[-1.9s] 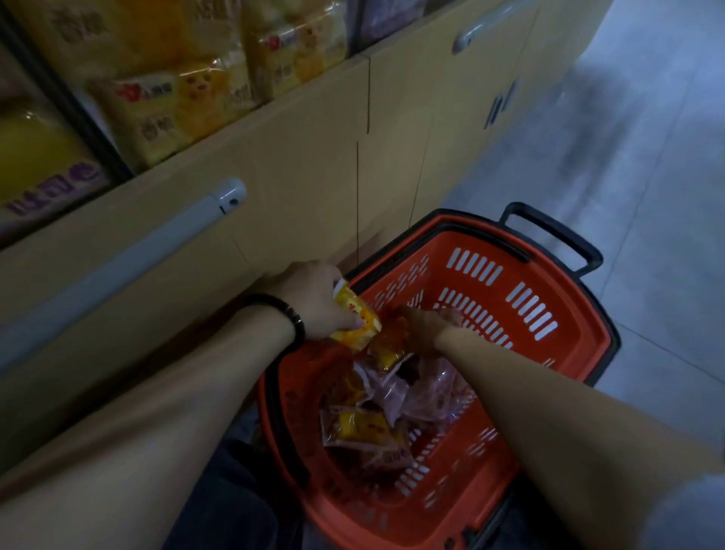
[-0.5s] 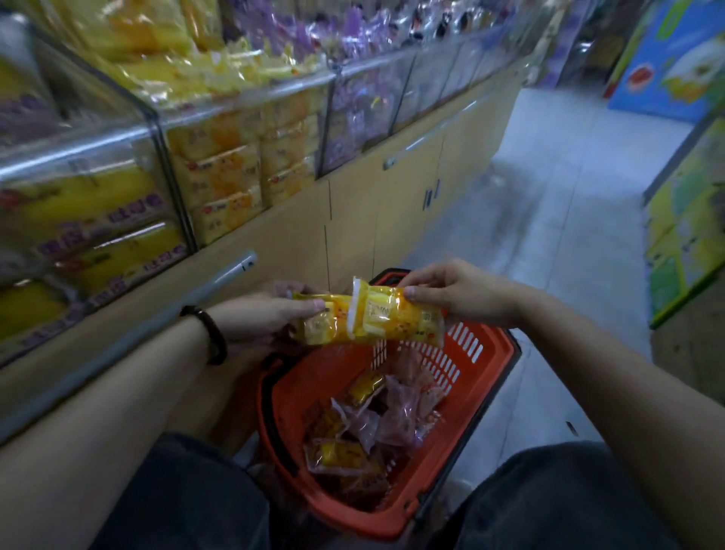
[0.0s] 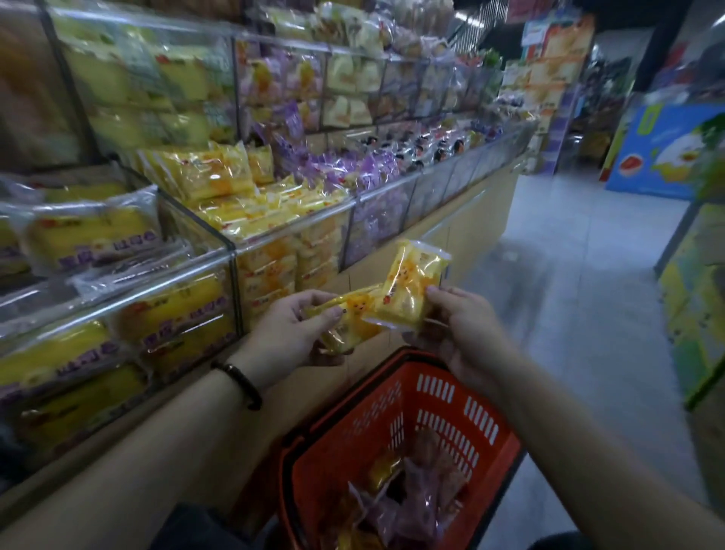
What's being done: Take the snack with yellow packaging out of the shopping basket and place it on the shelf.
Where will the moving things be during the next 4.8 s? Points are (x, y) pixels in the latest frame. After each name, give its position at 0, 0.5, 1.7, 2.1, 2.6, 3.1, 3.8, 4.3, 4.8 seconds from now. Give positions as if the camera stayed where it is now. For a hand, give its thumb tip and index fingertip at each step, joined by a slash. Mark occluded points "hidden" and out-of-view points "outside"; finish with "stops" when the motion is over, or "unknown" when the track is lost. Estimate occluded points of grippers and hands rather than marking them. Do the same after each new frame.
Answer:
yellow bear-print snack packet: (349, 320) (316, 246) hidden hidden (274, 138) (273, 160) stops
yellow bear-print snack packet: (408, 286) (368, 259) (218, 127) (225, 133) (227, 164) (231, 177) (206, 173) stops
left hand: (340, 308)/(344, 306) (346, 242)/(334, 230) (202, 113)/(191, 92) (210, 118)/(195, 98) (214, 131)/(198, 111) (204, 162)/(206, 138) (312, 199)/(317, 189) (374, 366)/(371, 364) (373, 329)/(373, 329)
right hand: (421, 290)/(412, 295) (390, 264)/(423, 250) (272, 146)/(267, 133) (274, 133)/(255, 97) (281, 131)/(281, 121) (284, 159)/(269, 121) (341, 207)/(337, 196) (383, 338)/(377, 335) (308, 165)/(312, 153)

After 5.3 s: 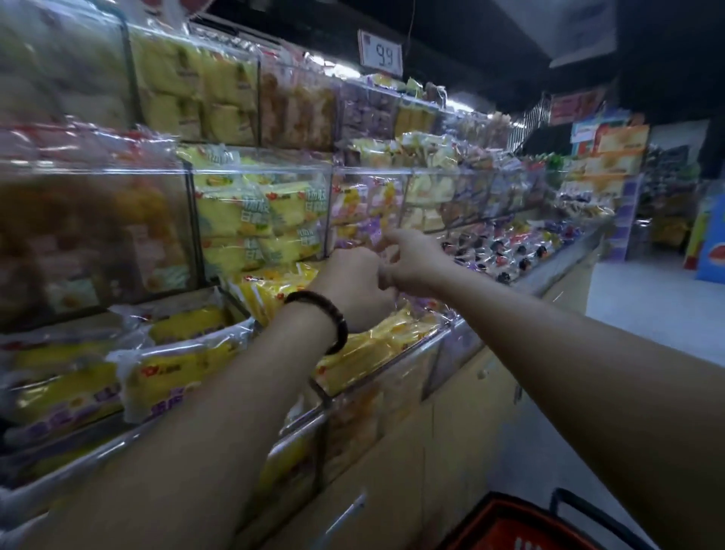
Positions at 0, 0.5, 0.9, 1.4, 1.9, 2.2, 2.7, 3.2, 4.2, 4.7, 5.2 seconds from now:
left hand: (391, 284)/(382, 303) (345, 287)/(346, 273) (359, 288)/(360, 269) (499, 504)/(506, 496) outside outside outside outside outside outside outside
right hand: (377, 270)/(376, 250) (379, 298)/(366, 266) (409, 286)/(393, 268) (497, 489)/(489, 497) outside outside outside outside outside outside outside

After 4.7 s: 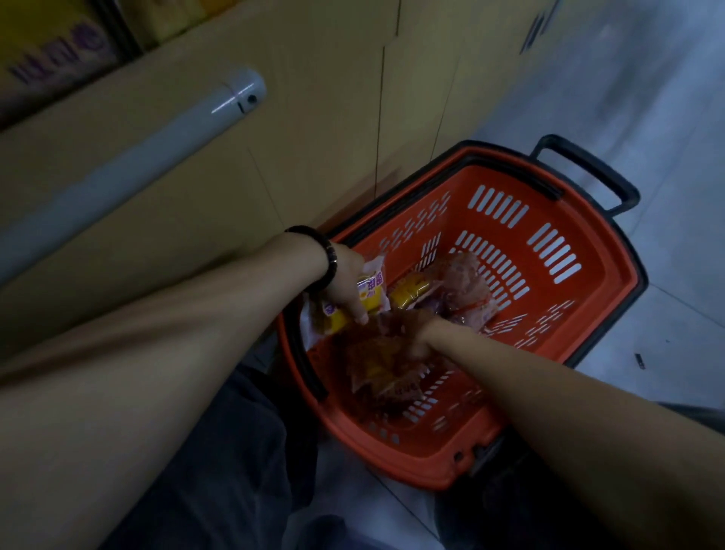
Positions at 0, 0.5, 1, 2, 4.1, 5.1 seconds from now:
yellow toast roll packet: (346, 304) (363, 299) (389, 275) (362, 292) hidden hidden
yellow toast roll packet: (376, 357) (419, 309) (452, 390) (417, 377) hidden hidden
left hand: (365, 324)/(369, 256) (434, 243)/(374, 285) (421, 269)/(411, 265) (391, 307)/(374, 268) unknown
right hand: (391, 366)/(381, 309) (470, 312)/(439, 224) (435, 249)/(438, 244) (438, 366)/(429, 349) unknown

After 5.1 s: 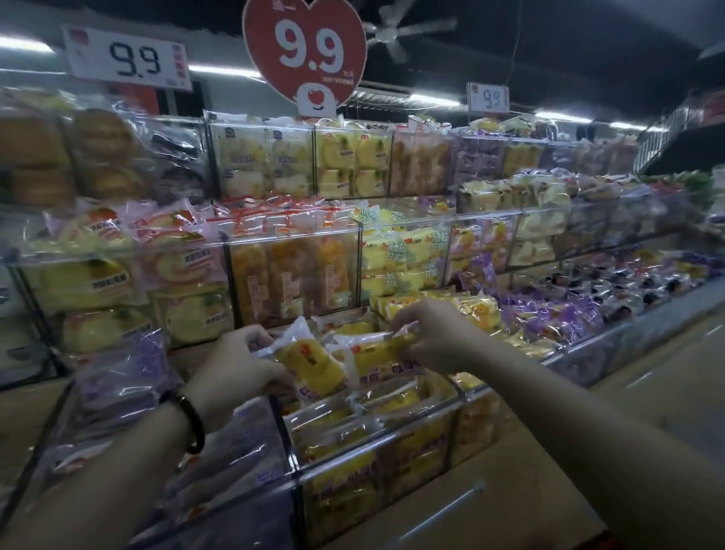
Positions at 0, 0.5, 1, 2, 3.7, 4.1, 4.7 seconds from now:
yellow toast roll packet: (306, 363) (298, 373) (325, 370) (312, 364) hidden hidden hidden
yellow toast roll packet: (383, 355) (367, 357) (369, 352) hidden hidden hidden hidden
left hand: (290, 387)/(271, 363) (312, 375)/(313, 357) (310, 370)/(311, 356) (312, 380)/(304, 348) outside outside outside
right hand: (394, 349)/(386, 333) (388, 355)/(378, 337) (386, 348)/(375, 332) (342, 352)/(348, 355) outside outside outside

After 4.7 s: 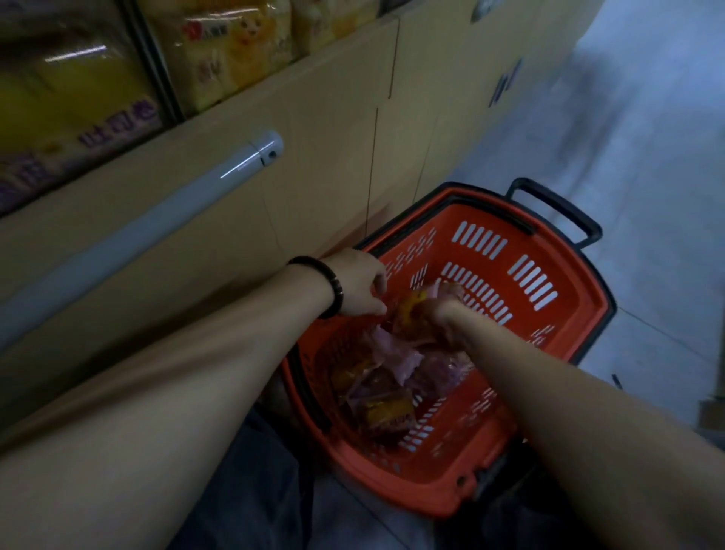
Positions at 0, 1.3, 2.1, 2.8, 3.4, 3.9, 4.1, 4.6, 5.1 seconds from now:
yellow toast roll packet: (415, 311) (339, 309) (367, 320) (378, 306) (303, 376) hidden hidden hidden hidden
yellow toast roll packet: (351, 370) hidden (459, 345) (446, 270) (528, 151) hidden hidden hidden hidden
left hand: (388, 308)/(382, 290) (352, 322)/(324, 297) (394, 326)/(403, 270) (406, 270)/(387, 282) (335, 343)/(323, 235) unknown
right hand: (413, 316)/(413, 320) (352, 353)/(357, 350) (427, 312)/(428, 300) (459, 281)/(451, 261) (546, 184)/(520, 155) unknown

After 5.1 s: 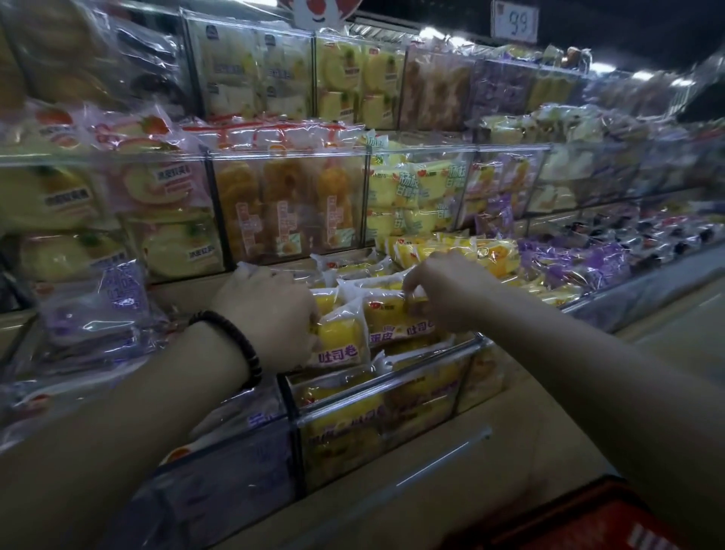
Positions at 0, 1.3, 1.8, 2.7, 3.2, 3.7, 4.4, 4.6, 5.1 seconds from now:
yellow toast roll packet: (332, 337) hidden hidden hidden hidden hidden hidden hidden (394, 315)
yellow toast roll packet: hidden hidden hidden outside outside outside outside (552, 531) (546, 540)
white and purple snack packet: hidden hidden hidden hidden outside outside (620, 529) (599, 521) (608, 534)
left hand: (329, 338)/(318, 320) outside outside outside outside outside outside (544, 478)/(561, 527) (575, 532)/(575, 529)
right hand: (411, 311)/(403, 289) outside outside outside outside outside outside outside/(626, 527) (633, 546)/(626, 531)

